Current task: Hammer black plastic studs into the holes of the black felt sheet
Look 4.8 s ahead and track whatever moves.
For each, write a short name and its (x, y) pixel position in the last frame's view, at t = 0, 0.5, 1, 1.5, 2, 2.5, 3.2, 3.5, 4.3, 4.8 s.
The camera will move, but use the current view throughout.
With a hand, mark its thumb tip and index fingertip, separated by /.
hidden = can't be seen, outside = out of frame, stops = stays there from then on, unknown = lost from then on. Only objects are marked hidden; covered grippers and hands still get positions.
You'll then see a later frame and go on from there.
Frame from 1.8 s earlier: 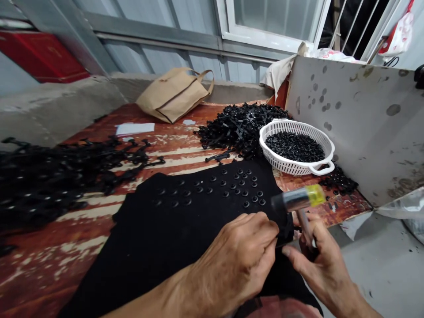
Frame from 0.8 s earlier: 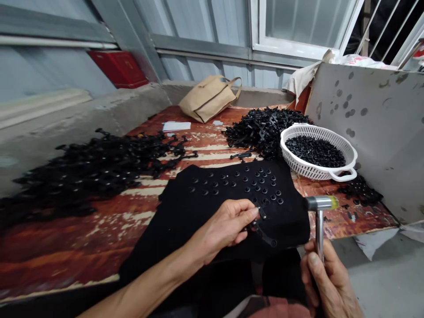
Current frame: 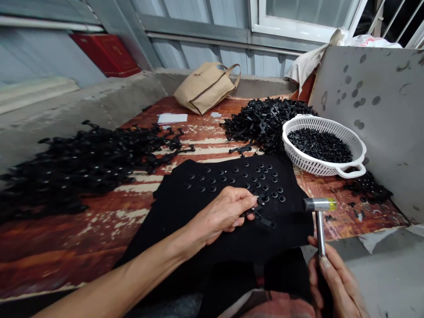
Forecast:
small mallet with yellow tip: (321, 243) (321, 244) (291, 206) (303, 204) (287, 207) (292, 220) (307, 210) (328, 224) (324, 229) (319, 230)
black plastic cross-shaped linkage: (258, 215) (258, 216) (255, 216) (256, 215) (256, 214) (274, 254) (265, 221) (261, 202) stops
left hand: (265, 198)/(254, 208) (264, 199)/(254, 211) (260, 201)/(253, 212) (259, 200)/(251, 213) (256, 201)/(250, 211) (271, 247)/(274, 247) (279, 211)/(268, 211) (267, 192)/(260, 193) (265, 192)/(260, 194) (264, 191)/(259, 191)
right hand: (319, 253)/(308, 240) (321, 255)/(309, 239) (314, 242)/(292, 207) (320, 247)/(309, 207) (314, 242)/(290, 207) (282, 230)/(284, 236) (292, 216)/(291, 217) (313, 226)/(309, 229) (314, 234)/(307, 238) (311, 237)/(303, 233)

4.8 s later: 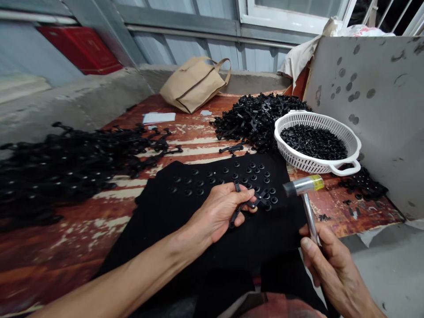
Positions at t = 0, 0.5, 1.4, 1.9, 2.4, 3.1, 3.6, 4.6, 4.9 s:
small mallet with yellow tip: (313, 231) (297, 199) (310, 213) (312, 216) (302, 212) (317, 220) (316, 221) (314, 222) (310, 218)
right hand: (304, 240)/(296, 235) (317, 234)/(302, 199) (319, 236)/(315, 204) (319, 240)/(317, 210) (315, 238)/(306, 209) (321, 239)/(319, 209) (321, 240)/(316, 211) (319, 240)/(315, 211) (318, 242)/(312, 210)

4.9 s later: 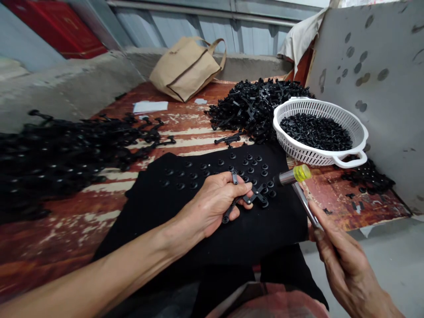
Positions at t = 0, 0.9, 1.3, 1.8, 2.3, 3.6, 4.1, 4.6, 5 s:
small mallet with yellow tip: (310, 214) (309, 198) (327, 219) (326, 224) (321, 224) (331, 215) (312, 210) (318, 217) (304, 237)
black plastic cross-shaped linkage: (249, 196) (251, 198) (252, 222) (266, 224) (266, 222) (262, 220) (262, 220) (259, 217) (261, 221)
left hand: (252, 187)/(246, 187) (253, 186)/(246, 186) (263, 201)/(256, 209) (271, 202)/(256, 211) (274, 200)/(260, 212) (268, 201)/(254, 211) (267, 202)/(254, 212) (257, 201)/(249, 190) (255, 216)/(252, 207)
right hand: (319, 239)/(313, 206) (319, 231)/(304, 194) (334, 240)/(329, 204) (335, 244)/(325, 212) (329, 242)/(323, 210) (337, 242)/(336, 203) (329, 239)/(317, 203) (322, 235)/(318, 205) (313, 257)/(307, 224)

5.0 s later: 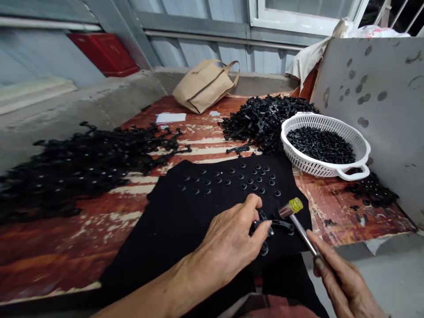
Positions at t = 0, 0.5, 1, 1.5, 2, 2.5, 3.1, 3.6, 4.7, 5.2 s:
small mallet with yellow tip: (310, 246) (308, 247) (322, 245) (319, 243) (321, 235) (305, 197) (303, 197) (328, 202) (322, 219) (326, 199)
black plastic cross-shaped linkage: (269, 228) (275, 220) (270, 211) (272, 209) (271, 209) (273, 211) (272, 210) (272, 212) (264, 210) (254, 227)
left hand: (264, 223)/(261, 213) (277, 209)/(274, 212) (275, 202)/(274, 207) (278, 202)/(275, 208) (277, 204)/(275, 211) (277, 209)/(276, 212) (273, 208)/(275, 212) (274, 209)/(274, 213) (270, 204)/(269, 212) (255, 221)/(250, 233)
right hand: (319, 267)/(312, 233) (317, 269)/(309, 237) (329, 260)/(318, 232) (326, 265)/(319, 233) (326, 256)/(320, 222) (326, 227)/(303, 196) (326, 229)/(305, 198) (333, 232)/(326, 197) (326, 230)/(316, 209) (327, 203)/(315, 187)

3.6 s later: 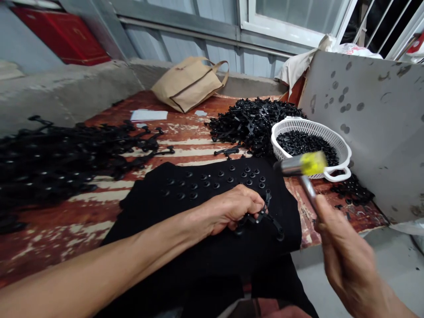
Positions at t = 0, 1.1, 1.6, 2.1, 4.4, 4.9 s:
small mallet with yellow tip: (315, 201) (309, 218) (313, 199) (322, 203) stops
black plastic cross-shaped linkage: (262, 215) (254, 213) (244, 230) (245, 230) hidden hidden
left hand: (264, 211)/(264, 215) (260, 206)/(259, 214) (245, 224)/(239, 237) (242, 229)/(244, 229) unknown
right hand: (319, 229)/(313, 197) (313, 228)/(304, 209) (314, 203)/(303, 188) (274, 201)/(269, 201) (255, 217)/(256, 211) (260, 218)/(259, 211)

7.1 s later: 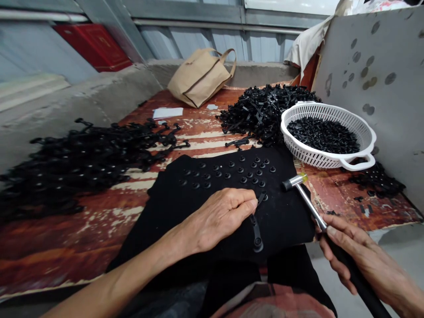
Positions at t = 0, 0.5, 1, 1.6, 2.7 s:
small mallet with yellow tip: (323, 225) (303, 215) (294, 214) (296, 212) (306, 210)
left hand: (257, 200)/(244, 220) (257, 202)/(244, 220) (254, 207)/(243, 225) (253, 202)/(236, 217) (254, 203)/(237, 214)
right hand: (322, 227)/(314, 223) (321, 241)/(300, 207) (326, 245)/(294, 205) (320, 240)/(291, 206) (327, 247)/(304, 210)

